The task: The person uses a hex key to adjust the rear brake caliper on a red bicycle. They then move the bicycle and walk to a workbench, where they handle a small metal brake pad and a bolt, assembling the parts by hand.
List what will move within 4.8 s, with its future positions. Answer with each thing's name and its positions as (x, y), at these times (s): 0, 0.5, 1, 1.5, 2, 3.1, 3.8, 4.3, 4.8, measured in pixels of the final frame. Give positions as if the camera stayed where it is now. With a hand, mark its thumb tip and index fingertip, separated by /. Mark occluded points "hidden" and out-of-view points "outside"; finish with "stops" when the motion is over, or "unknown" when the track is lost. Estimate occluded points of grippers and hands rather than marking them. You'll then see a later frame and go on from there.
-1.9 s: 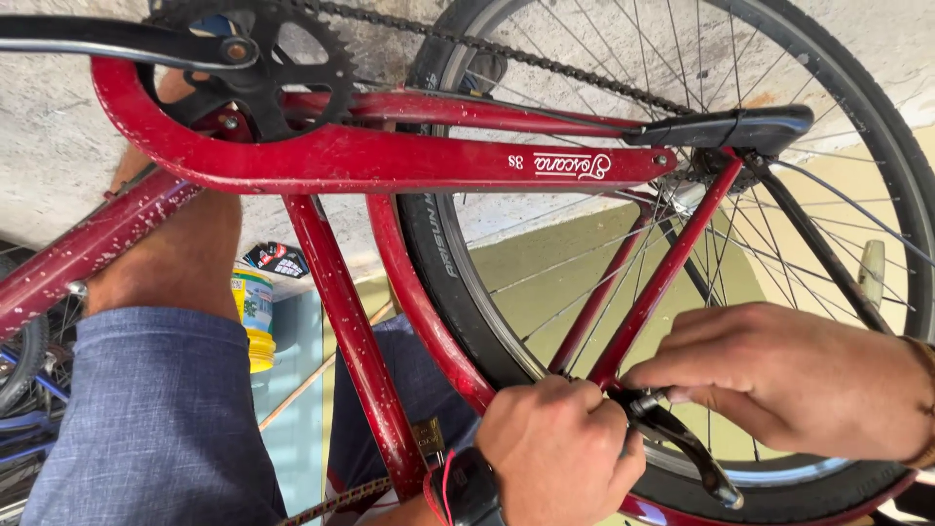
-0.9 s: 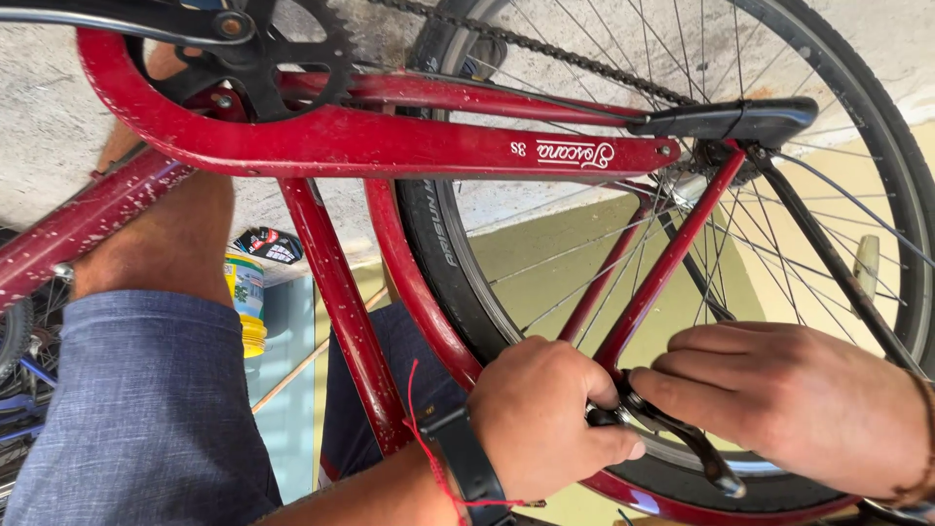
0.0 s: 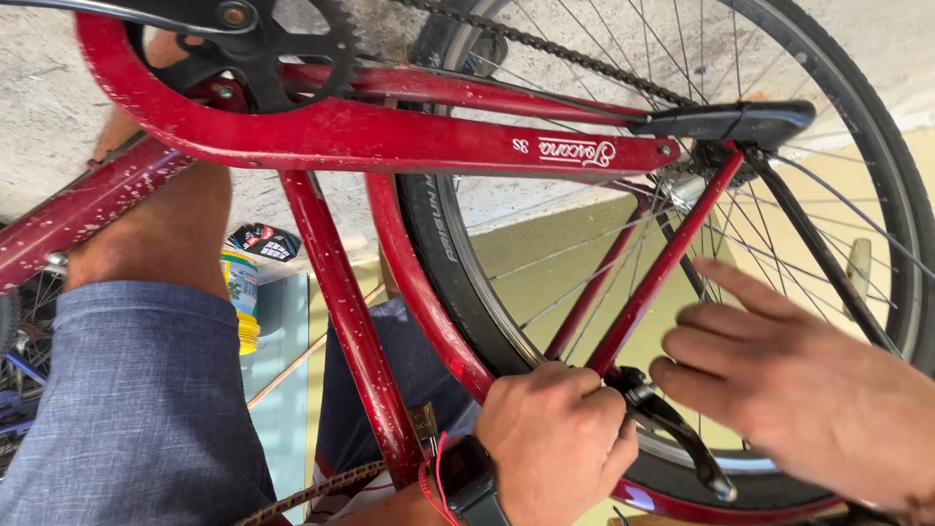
black brake pad with bolt: hidden hidden (614, 424) (605, 417) (601, 414) (605, 413) (597, 418) (595, 432) (627, 512)
left hand: (631, 416)/(593, 430) (640, 418)/(595, 425) (638, 423)/(594, 422) (642, 426)/(594, 435) (639, 426)/(605, 426) (636, 432)/(594, 422) (625, 434)/(581, 438) (618, 456)/(584, 453) outside/(635, 491)
right hand: (701, 383)/(681, 392) (686, 379)/(711, 405) (731, 382)/(635, 370) (706, 379)/(619, 399) (675, 380)/(638, 400) (630, 396)/(647, 403) (663, 359)/(685, 389) (880, 334)/(893, 373) outside

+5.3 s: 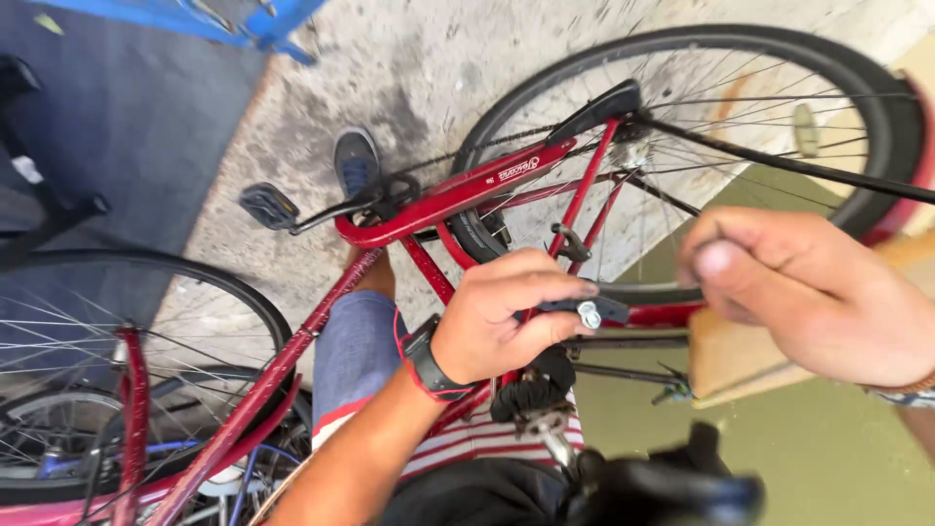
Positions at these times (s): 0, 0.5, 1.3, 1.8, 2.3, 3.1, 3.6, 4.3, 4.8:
red bicycle: (421, 266) (421, 266) (377, 295) (385, 291) (402, 314) (429, 281) (450, 266) (472, 282) (485, 270)
black brake pad with bolt: (584, 310) outside outside outside outside outside outside outside outside
left hand: (590, 320)/(595, 290) outside outside outside outside outside outside outside outside
right hand: (706, 258)/(691, 301) outside/(613, 494) (599, 484)/(571, 445) (626, 485)/(598, 448) (725, 485)/(694, 439) (761, 423)/(728, 394) (828, 377)/(820, 392) (817, 478)/(794, 449) (801, 451)/(780, 423)

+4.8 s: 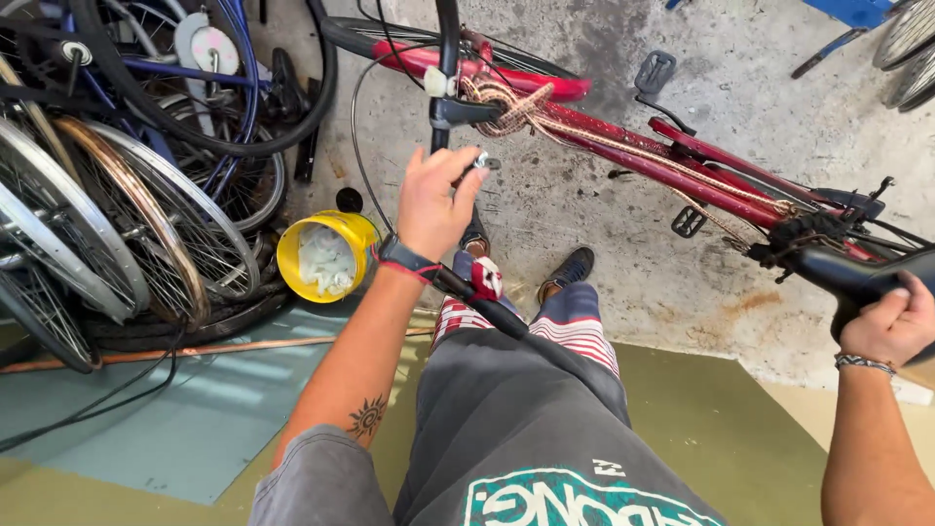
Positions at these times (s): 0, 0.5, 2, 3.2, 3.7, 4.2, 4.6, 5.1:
red bicycle: (657, 161) (576, 104) outside stops
black brake pad with bolt: (476, 164) (466, 163) outside outside outside outside outside outside
left hand: (482, 172)/(483, 158) (463, 171)/(472, 165) outside outside outside outside outside outside
right hand: (905, 288)/(899, 269) (728, 350)/(731, 328) outside outside outside outside outside outside

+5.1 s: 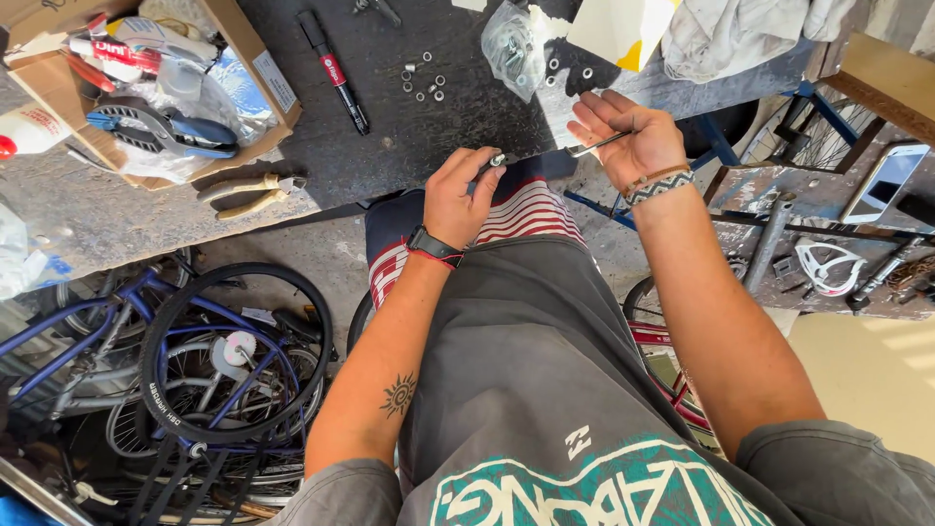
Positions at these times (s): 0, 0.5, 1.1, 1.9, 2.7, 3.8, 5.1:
black brake pad with bolt: (492, 164) (469, 187) (382, 227) (357, 267) (569, 292) (448, 399) (448, 402)
metal hex key: (599, 143) (641, 106) (642, 96) stops
left hand: (497, 167)/(498, 152) (474, 192)/(474, 176) (394, 233)/(392, 216) (359, 277)/(355, 255) (562, 299)/(570, 290) (462, 399)/(464, 397) (451, 409)/(462, 387)
right hand: (612, 123)/(603, 96) (686, 69)/(691, 68) (635, 229)/(643, 222) (542, 334)/(538, 330) (561, 343)/(555, 344) (473, 422)/(477, 416) (454, 460)/(461, 467)

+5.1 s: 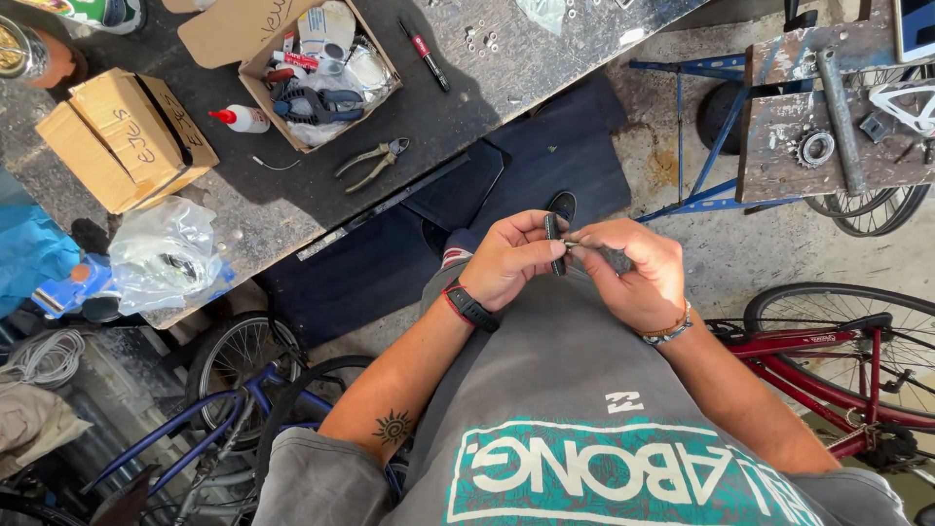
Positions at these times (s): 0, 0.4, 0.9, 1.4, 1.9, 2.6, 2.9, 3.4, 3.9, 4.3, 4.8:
black brake pad with bolt: (555, 244) (559, 249) (557, 265) (565, 271) (531, 258) (448, 238) (482, 239) (538, 214) (538, 206) (528, 207) (549, 230)
left hand: (560, 246)/(564, 224) (560, 249)/(565, 225) (567, 270)/(568, 245) (571, 280)/(573, 254) (540, 263)/(540, 238) (456, 245)/(449, 222) (492, 242)/(475, 226) (549, 216)/(529, 204) (549, 209)/(531, 198) (534, 211)/(520, 193) (549, 233)/(554, 222)
right hand: (574, 246)/(583, 241) (583, 255)/(596, 241) (582, 274)/(585, 251) (591, 281)/(589, 261) (789, 261)/(716, 183) (552, 182)/(577, 109) (563, 90)/(574, 4) (580, 97)/(577, 31) (598, 53)/outside (610, 134)/(614, 129) (621, 333)/(613, 349)

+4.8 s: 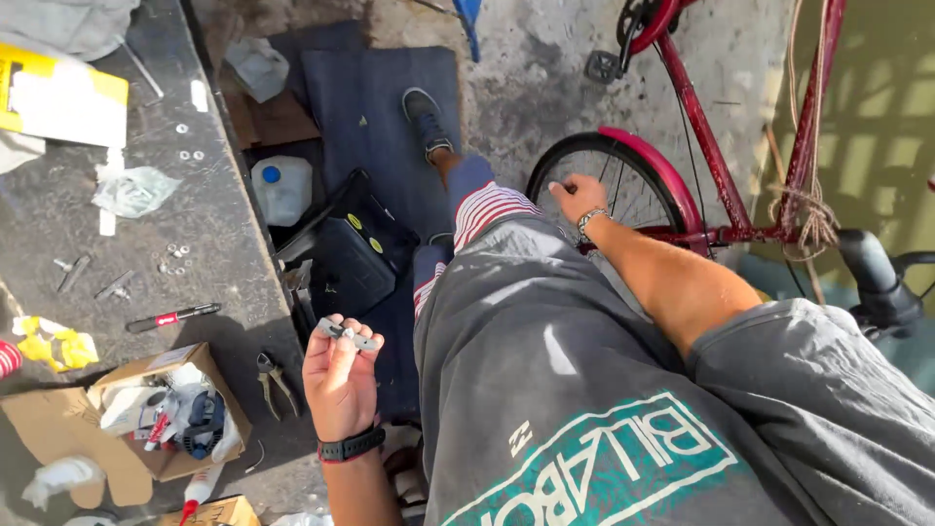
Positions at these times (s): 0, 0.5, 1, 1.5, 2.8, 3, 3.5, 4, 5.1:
black brake pad with bolt: (346, 335) (427, 212) (431, 115) (421, 62) outside outside outside outside (490, 210)
left hand: (349, 337)/(340, 325) (423, 215)/(420, 196) (427, 117)/(424, 98) (424, 63)/(418, 56) outside outside outside outside (490, 208)/(479, 200)
right hand: (551, 184)/(565, 198) (560, 168)/(571, 175) (522, 35)/(517, 43) (631, 131)/(621, 135) (684, 46)/(672, 57) (680, 43)/(669, 50) (620, 101)/(617, 100) (625, 84)/(622, 85) outside

